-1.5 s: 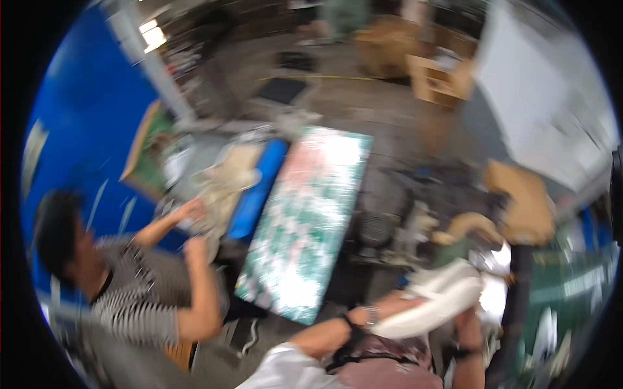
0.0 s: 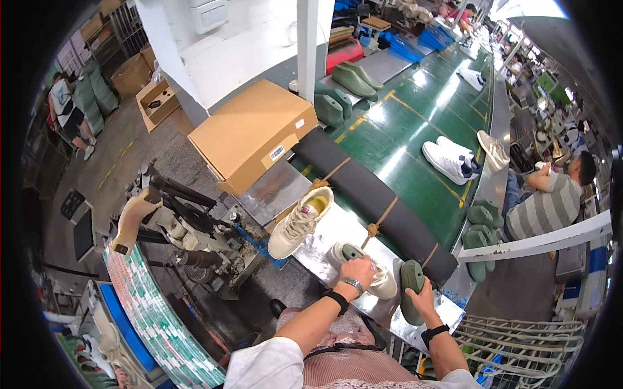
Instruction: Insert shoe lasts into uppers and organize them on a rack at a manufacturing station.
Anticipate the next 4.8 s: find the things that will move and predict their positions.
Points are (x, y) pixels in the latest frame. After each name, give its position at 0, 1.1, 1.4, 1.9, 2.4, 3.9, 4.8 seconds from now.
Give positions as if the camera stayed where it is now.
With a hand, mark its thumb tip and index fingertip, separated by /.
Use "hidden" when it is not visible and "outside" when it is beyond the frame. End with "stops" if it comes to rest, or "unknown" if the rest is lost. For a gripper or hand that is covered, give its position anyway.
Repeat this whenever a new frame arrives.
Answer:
cream lace-up sneaker: (300, 224) (300, 224) (300, 224) (300, 224) (300, 224) (300, 224) (320, 239)
cream lace-up sneaker: (368, 272) (210, 262) (215, 258) (215, 270) (219, 272) (173, 353) hidden
green plastic shoe last: (352, 254) hidden hidden hidden hidden (444, 278) (424, 288)
left hand: (375, 271)/(364, 266) (211, 272)/(205, 262) (221, 263)/(226, 257) (213, 269)/(234, 253) (209, 272)/(232, 251) (151, 358)/(152, 367) (311, 243)/(310, 227)
right hand: (408, 289)/(423, 276) (190, 261)/(185, 219) (188, 269)/(163, 230) (200, 279)/(179, 242) (200, 283)/(190, 243) (436, 281)/(464, 269) (414, 299)/(426, 286)

